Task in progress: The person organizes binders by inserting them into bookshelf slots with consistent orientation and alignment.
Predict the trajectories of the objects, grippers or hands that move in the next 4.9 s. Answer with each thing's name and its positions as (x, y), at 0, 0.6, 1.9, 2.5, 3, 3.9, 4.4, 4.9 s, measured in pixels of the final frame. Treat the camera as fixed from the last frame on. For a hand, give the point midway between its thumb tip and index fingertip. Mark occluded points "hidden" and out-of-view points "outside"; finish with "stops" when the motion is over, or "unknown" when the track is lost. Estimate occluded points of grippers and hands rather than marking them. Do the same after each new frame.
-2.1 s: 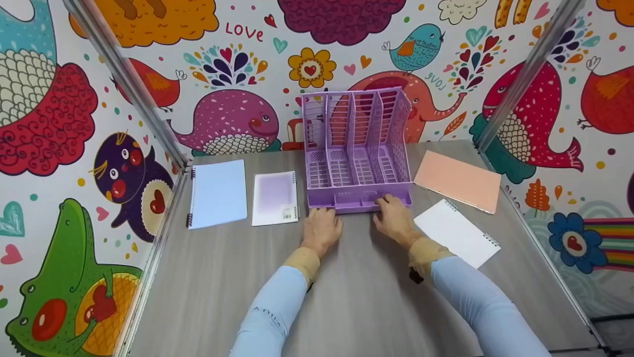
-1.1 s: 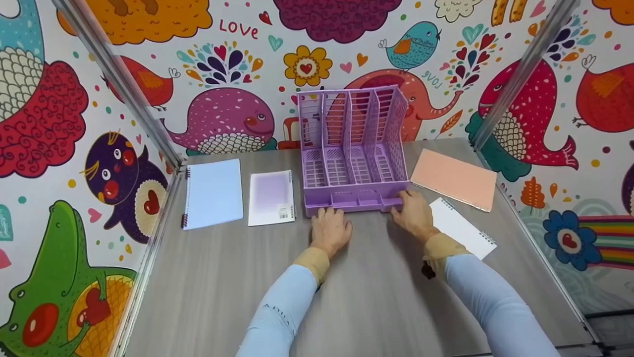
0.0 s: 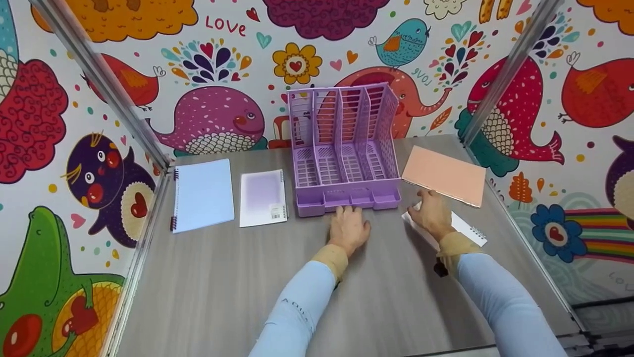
white spiral notebook: (450, 225) (450, 225) (441, 230) (439, 226) (441, 225) (442, 224) (438, 219) (440, 213)
left hand: (362, 222) (383, 231) (418, 253) (417, 259) (426, 261) (403, 245) (387, 231) (369, 218)
right hand: (414, 205) (425, 210) (438, 217) (439, 213) (434, 213) (441, 206) (435, 202) (435, 198)

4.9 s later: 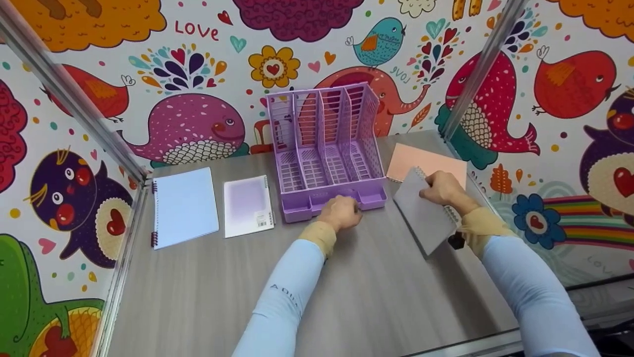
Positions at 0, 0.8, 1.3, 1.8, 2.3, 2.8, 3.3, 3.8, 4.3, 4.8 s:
white spiral notebook: (426, 210) (423, 191) (414, 169) (399, 145) (388, 137) (379, 134) (378, 132) (374, 130) stops
left hand: (357, 219) (307, 179) (282, 180) (281, 193) stops
right hand: (420, 195) (418, 177) (415, 159) (406, 139) (396, 134) (386, 130) (385, 127) (382, 134) (380, 142) (376, 148)

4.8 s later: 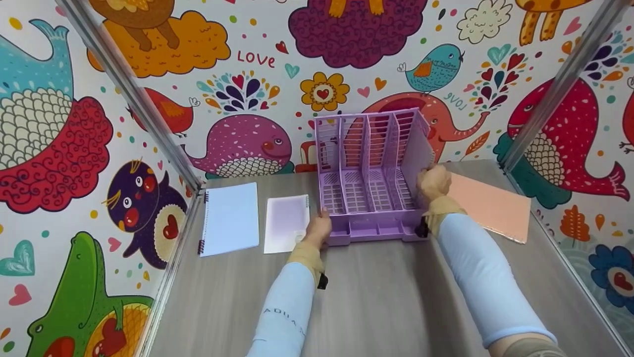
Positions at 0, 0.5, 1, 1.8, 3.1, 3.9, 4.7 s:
right hand: (423, 177) (423, 175) (422, 176) (438, 180) (499, 235) (494, 243) (473, 226)

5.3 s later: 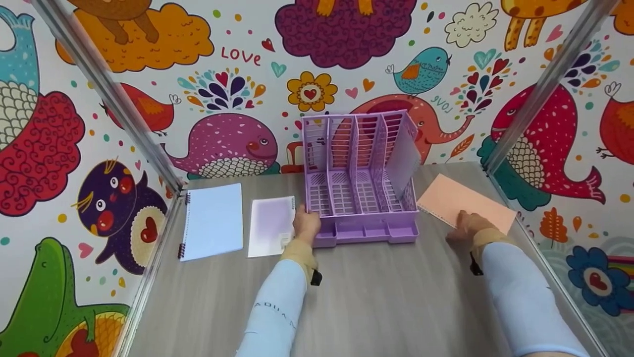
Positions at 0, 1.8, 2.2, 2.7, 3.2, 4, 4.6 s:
peach spiral notebook: (467, 207) hidden (468, 208) (468, 204) (457, 182) (471, 179) (479, 188)

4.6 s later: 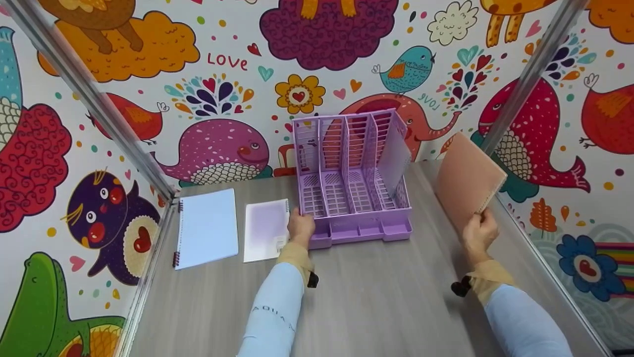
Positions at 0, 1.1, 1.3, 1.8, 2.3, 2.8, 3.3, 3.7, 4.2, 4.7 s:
peach spiral notebook: (469, 182) (468, 184) (465, 183) (462, 177) (457, 166) (454, 156) (436, 159) (416, 160) (393, 153) (381, 151)
right hand: (477, 216) (475, 210) (475, 208) (474, 200) (468, 192) (465, 183) (449, 186) (428, 185) (403, 177) (388, 172)

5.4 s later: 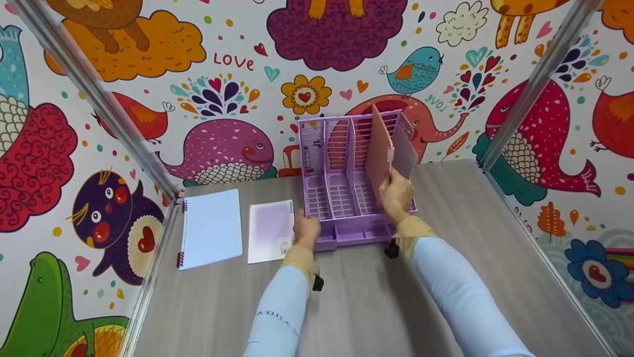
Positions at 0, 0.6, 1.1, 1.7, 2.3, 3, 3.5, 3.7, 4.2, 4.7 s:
left hand: (309, 218) (310, 218) (308, 219) (309, 219) (299, 216) (294, 230) (293, 241) (291, 240) (290, 243) (290, 250)
right hand: (386, 181) (384, 191) (381, 192) (385, 197) (360, 208) (301, 214) (290, 219) (286, 226) (279, 233) (282, 230)

